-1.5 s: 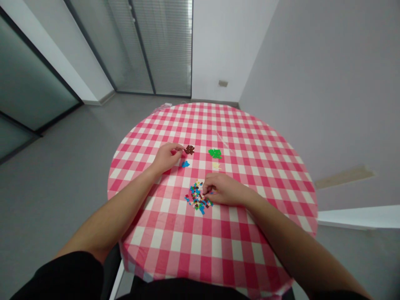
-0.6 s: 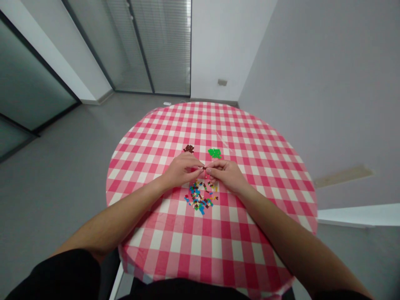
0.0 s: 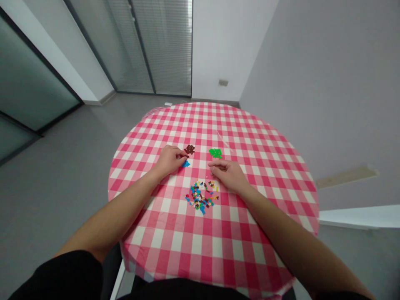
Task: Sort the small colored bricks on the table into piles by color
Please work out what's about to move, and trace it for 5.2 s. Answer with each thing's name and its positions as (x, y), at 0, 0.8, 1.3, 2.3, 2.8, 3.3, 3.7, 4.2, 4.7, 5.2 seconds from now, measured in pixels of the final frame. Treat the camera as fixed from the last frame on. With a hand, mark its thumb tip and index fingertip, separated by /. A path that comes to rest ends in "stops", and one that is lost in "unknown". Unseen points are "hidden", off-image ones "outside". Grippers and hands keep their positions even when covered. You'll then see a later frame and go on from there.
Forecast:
left hand: (187, 157)/(189, 156) (183, 156)/(188, 157) (185, 158)/(190, 155) (174, 152)/(178, 152) (175, 152)/(179, 153) (175, 152)/(179, 153) (176, 153)/(180, 153) (179, 155)/(184, 156) (202, 170)/(204, 170) (195, 166)/(197, 166)
right hand: (211, 169)/(207, 167) (208, 176)/(203, 175) (206, 183)/(202, 183) (198, 194)/(194, 195) (201, 194)/(199, 192) (201, 194)/(199, 193) (200, 195)/(199, 197) (204, 194)/(203, 196) (204, 170)/(215, 168) (205, 170)/(210, 171)

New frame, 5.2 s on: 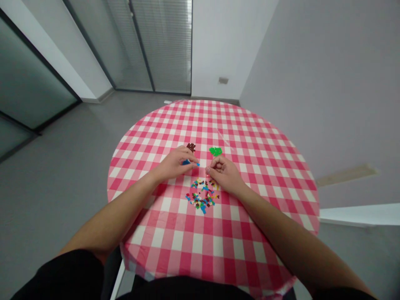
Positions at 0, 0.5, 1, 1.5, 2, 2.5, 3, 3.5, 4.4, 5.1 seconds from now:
small blue brick: (198, 165) (181, 159) (183, 162) (183, 163) hidden hidden hidden hidden hidden hidden
small blue brick: hidden hidden hidden hidden hidden (208, 169) (205, 168) (177, 153) (181, 162) hidden
small blue brick: hidden hidden hidden hidden hidden hidden hidden hidden (203, 210) (207, 171)
left hand: (196, 165)/(198, 165) (181, 161)/(180, 161) (182, 163)/(181, 163) (180, 158)/(182, 161) (186, 159)/(188, 162) (202, 171)/(201, 169) (204, 169)/(204, 169) (177, 155)/(176, 155) (180, 163)/(180, 165) (192, 164)/(192, 163)
right hand: (205, 169)/(211, 170) (204, 184)/(200, 187) (207, 191)/(204, 194) (205, 193)/(206, 194) (210, 187)/(208, 188) (208, 169)/(214, 163) (206, 168)/(212, 164) (216, 194)/(211, 196) (208, 211)/(203, 211) (206, 174)/(207, 172)

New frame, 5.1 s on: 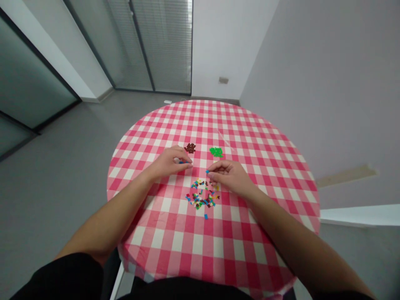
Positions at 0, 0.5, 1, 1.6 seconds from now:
small blue brick: (208, 172) (204, 170) (188, 164) (181, 167)
left hand: (192, 164)/(192, 164) (203, 172)/(206, 171) (188, 164)/(190, 163) (179, 168)/(176, 171)
right hand: (207, 175)/(207, 173) (205, 173)/(217, 166) (207, 172)/(215, 170) (204, 180)/(211, 178)

